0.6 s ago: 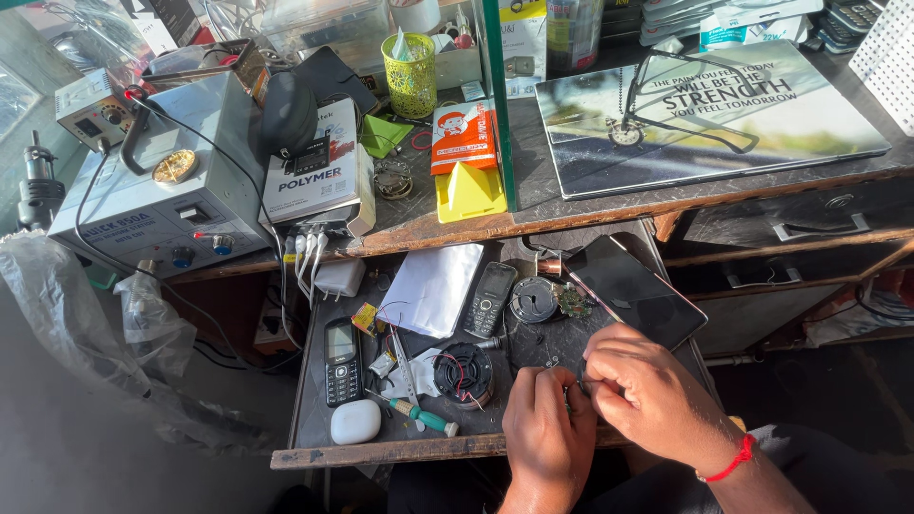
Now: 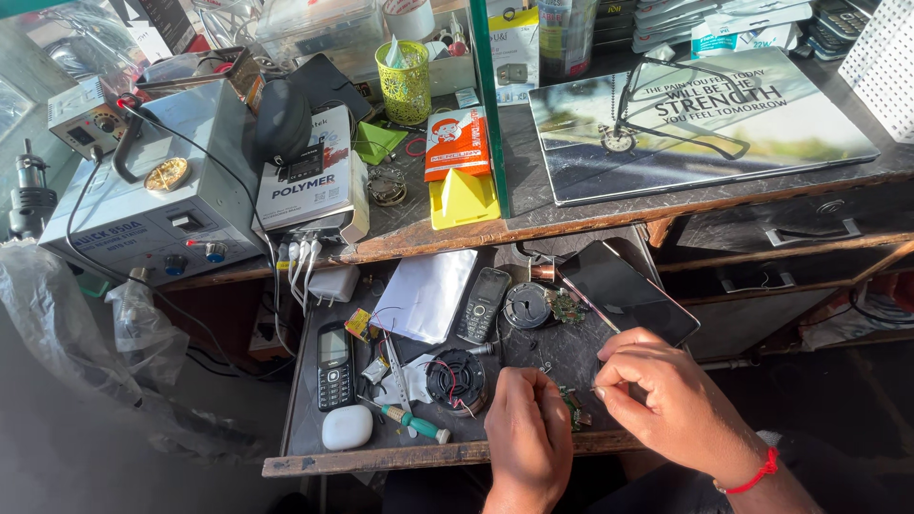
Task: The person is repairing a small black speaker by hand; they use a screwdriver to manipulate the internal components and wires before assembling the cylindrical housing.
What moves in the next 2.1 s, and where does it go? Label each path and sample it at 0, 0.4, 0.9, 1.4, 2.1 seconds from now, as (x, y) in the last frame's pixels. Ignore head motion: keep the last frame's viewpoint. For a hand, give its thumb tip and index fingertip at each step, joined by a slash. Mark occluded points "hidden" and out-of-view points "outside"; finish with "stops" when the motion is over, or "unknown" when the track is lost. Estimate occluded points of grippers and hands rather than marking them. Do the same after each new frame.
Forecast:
small green circuit board with wires: (574, 411) (566, 411) (557, 412) (547, 412) (560, 414)
left hand: (552, 389)/(545, 389) (581, 398)/(577, 373) (581, 399)/(580, 389) (552, 385)/(551, 377) (592, 410)/(580, 381)
right hand: (601, 393)/(612, 394) (600, 392)/(612, 397) (603, 398)/(612, 401) (598, 403)/(609, 404) (603, 400)/(597, 382)

